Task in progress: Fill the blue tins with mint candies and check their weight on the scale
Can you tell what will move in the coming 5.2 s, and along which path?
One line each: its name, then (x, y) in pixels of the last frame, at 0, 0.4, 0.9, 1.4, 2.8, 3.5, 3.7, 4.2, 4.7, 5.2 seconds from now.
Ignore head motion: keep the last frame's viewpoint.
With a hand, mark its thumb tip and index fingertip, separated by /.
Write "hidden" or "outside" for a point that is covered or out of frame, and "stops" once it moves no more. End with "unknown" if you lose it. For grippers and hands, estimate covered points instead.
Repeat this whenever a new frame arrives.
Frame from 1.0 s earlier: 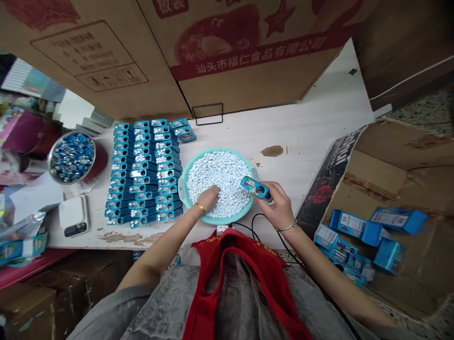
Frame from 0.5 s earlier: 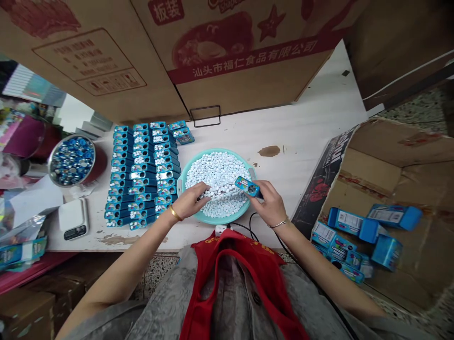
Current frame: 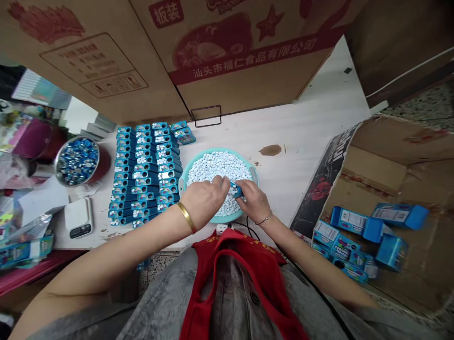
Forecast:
narrow metal scoop: (228, 187) (201, 188) (224, 190) (224, 191) (184, 133) (199, 196) (209, 197) (220, 189) (220, 188) (228, 186)
blue candy tin: (235, 189) (242, 184) (253, 182) (233, 188) (188, 141) (184, 144) stops
blue candy tin: (399, 215) (399, 215) (399, 215) (399, 215) hidden (264, 233) (248, 240) (267, 198) (253, 184) (237, 188)
left hand: (218, 191)/(225, 183) (194, 191)/(198, 191) (215, 195)/(218, 190) (213, 195)/(217, 192) (186, 144)/(180, 140) (195, 198)/(197, 196) (208, 202)/(209, 201) (221, 190)/(221, 185) (213, 192)/(213, 186) (215, 191)/(219, 189)
right hand: (239, 195)/(234, 183) (247, 193)/(245, 181) (252, 190)/(255, 181) (242, 196)/(235, 184) unknown

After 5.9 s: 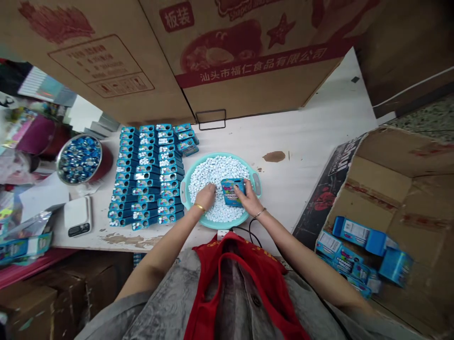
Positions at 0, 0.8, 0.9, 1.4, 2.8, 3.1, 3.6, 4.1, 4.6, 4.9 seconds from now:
narrow metal scoop: (215, 187) (225, 195) (227, 193) (204, 192) (233, 189) (210, 191) (225, 193) (232, 195) (244, 187) (234, 161)
blue candy tin: (233, 192) (240, 192) (238, 193) (245, 189) (240, 191) (253, 188) (258, 188) (236, 193) (239, 193) (239, 167)
left hand: (212, 193)/(215, 191) (214, 199)/(217, 194) (214, 198)/(218, 193) (197, 195)/(200, 194) (219, 193)/(222, 191) (206, 195)/(208, 193) (215, 199)/(216, 193) (218, 198)/(221, 199) (235, 198)/(236, 186) (231, 175)/(229, 166)
right hand: (236, 188)/(238, 182) (244, 200)/(242, 190) (241, 201)/(239, 190) (248, 197)/(249, 186) (245, 198)/(241, 187) (255, 196)/(256, 185) (259, 196)/(261, 187) (243, 202)/(239, 191) (241, 199)/(242, 188) (352, 193)/(354, 190)

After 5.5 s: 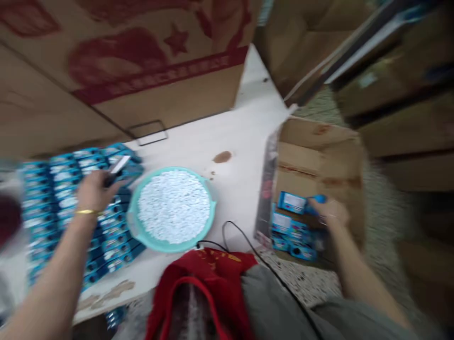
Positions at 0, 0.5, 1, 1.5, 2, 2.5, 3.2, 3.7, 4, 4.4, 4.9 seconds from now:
narrow metal scoop: (117, 168) (125, 170) (161, 233) (183, 213) (174, 224) (180, 226) (184, 205) (172, 221) (176, 222) (156, 222) (184, 212)
blue candy tin: (128, 176) (130, 177) (131, 185) stops
blue candy tin: (319, 203) (274, 181) (219, 250) (213, 216) (202, 213) (191, 218) (210, 203) (197, 211) (190, 216) (197, 210) (208, 206)
left hand: (121, 181)/(113, 180) (128, 179)/(122, 172) (153, 241)/(157, 238) (183, 219)/(186, 212) (162, 237)/(166, 227) (164, 236)/(170, 236) (182, 214)/(185, 207) (160, 232)/(165, 223) (156, 234)/(167, 224) (149, 230)/(154, 225) (178, 222)/(180, 214)
right hand: (308, 198)/(317, 199) (287, 184)/(281, 182) (228, 250)/(213, 230) (216, 219)/(216, 205) (209, 220)/(206, 209) (203, 225)/(194, 215) (214, 213)/(218, 201) (209, 217)/(202, 207) (203, 222)/(194, 213) (209, 218)/(202, 207) (215, 214)/(213, 201)

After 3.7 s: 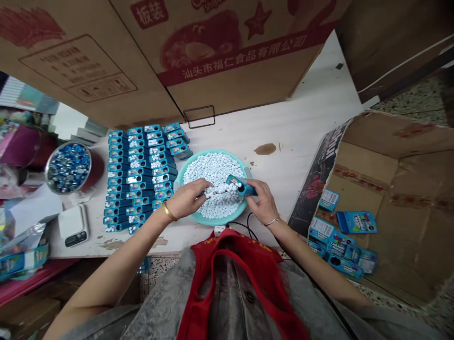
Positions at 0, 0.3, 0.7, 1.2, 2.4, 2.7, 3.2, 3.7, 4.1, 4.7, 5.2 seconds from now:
narrow metal scoop: (219, 189) (224, 189) (200, 189) (222, 188) (202, 183) (216, 183) (216, 191) (226, 193) (229, 192) (174, 144) (191, 173)
blue candy tin: (241, 186) (234, 190) (240, 185) (249, 184) (234, 190) (243, 187) (240, 186) (230, 193) (230, 197) (184, 145) hidden
blue candy tin: (328, 199) (328, 199) (328, 199) (328, 199) (328, 199) (328, 199) (328, 199) (328, 199) (328, 199) (328, 199) (327, 185)
left hand: (208, 195)/(212, 190) (208, 194)/(216, 190) (194, 194)/(198, 192) (215, 195)/(218, 189) (194, 188)/(198, 186) (214, 191)/(218, 184) (207, 196)/(210, 190) (214, 199)/(213, 201) (217, 206)/(220, 186) (176, 153)/(169, 153) (191, 181)/(188, 179)
right hand: (250, 195)/(246, 184) (243, 198)/(237, 187) (249, 196)/(245, 184) (256, 194)/(257, 182) (245, 199)/(241, 187) (249, 198)/(251, 187) (250, 195)/(246, 184) (240, 199)/(233, 188) (233, 201)/(229, 190) (357, 166)/(361, 165) (316, 193)/(329, 180)

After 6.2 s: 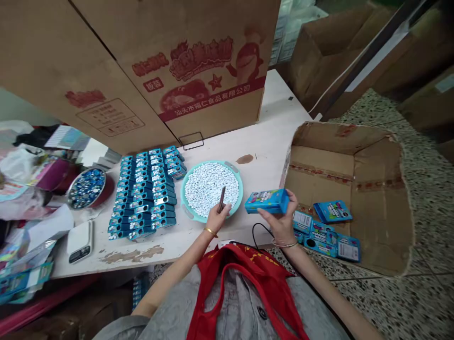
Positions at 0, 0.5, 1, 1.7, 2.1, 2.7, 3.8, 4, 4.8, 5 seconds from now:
narrow metal scoop: (222, 197) (207, 199) (204, 183) (214, 192) (209, 186) (212, 180) (211, 185) (212, 180) (215, 194) (215, 191)
blue candy tin: (267, 201) (217, 219) (246, 189) (257, 183) (227, 180) (220, 183) (222, 180) (220, 182) (236, 173) (237, 175)
left hand: (231, 205)/(231, 212) (210, 209)/(208, 204) (203, 187)/(207, 187) (209, 200)/(211, 194) (201, 193)/(203, 188) (204, 182)/(205, 185) (202, 191)/(205, 187) (201, 185)/(206, 184) (216, 199)/(219, 194) (210, 197)/(212, 193)
right hand: (257, 210)/(282, 192) (223, 218)/(222, 208) (252, 188)/(254, 188) (261, 189)/(265, 182) (234, 187)/(232, 179) (228, 190)/(224, 182) (233, 189)/(227, 180) (229, 190)/(223, 182) (244, 183)/(244, 174) (244, 184)/(244, 175)

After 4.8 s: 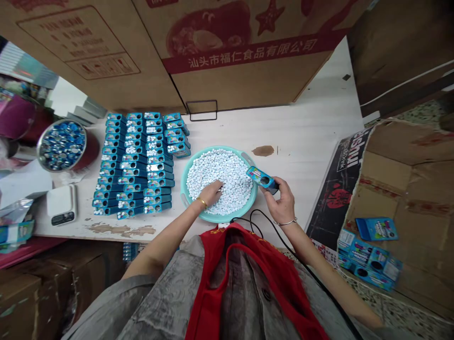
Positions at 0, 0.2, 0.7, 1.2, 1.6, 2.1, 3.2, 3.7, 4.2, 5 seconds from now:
narrow metal scoop: (221, 187) (224, 187) (233, 184) (203, 179) (223, 179) (229, 186) (194, 160) (199, 168) (202, 173) (221, 188)
blue candy tin: (262, 179) (262, 181) (240, 186) (252, 182) (266, 180) (249, 184) (205, 162) hidden hidden (179, 162)
blue candy tin: (377, 230) (377, 230) (377, 230) (377, 230) (377, 230) (377, 230) (377, 230) (387, 213) (337, 205) (260, 193)
left hand: (221, 193)/(226, 188) (217, 194)/(219, 188) (217, 189)/(221, 187) (195, 181)/(198, 180) (222, 188)/(227, 182) (218, 192)/(221, 186) (199, 171)/(198, 161) unknown
right hand: (266, 190)/(269, 179) (266, 191)/(268, 180) (249, 195)/(245, 184) (258, 193)/(258, 181) (269, 192)/(273, 181) (257, 195)/(254, 184) (280, 182)/(288, 169) (393, 197)/(400, 194) unknown

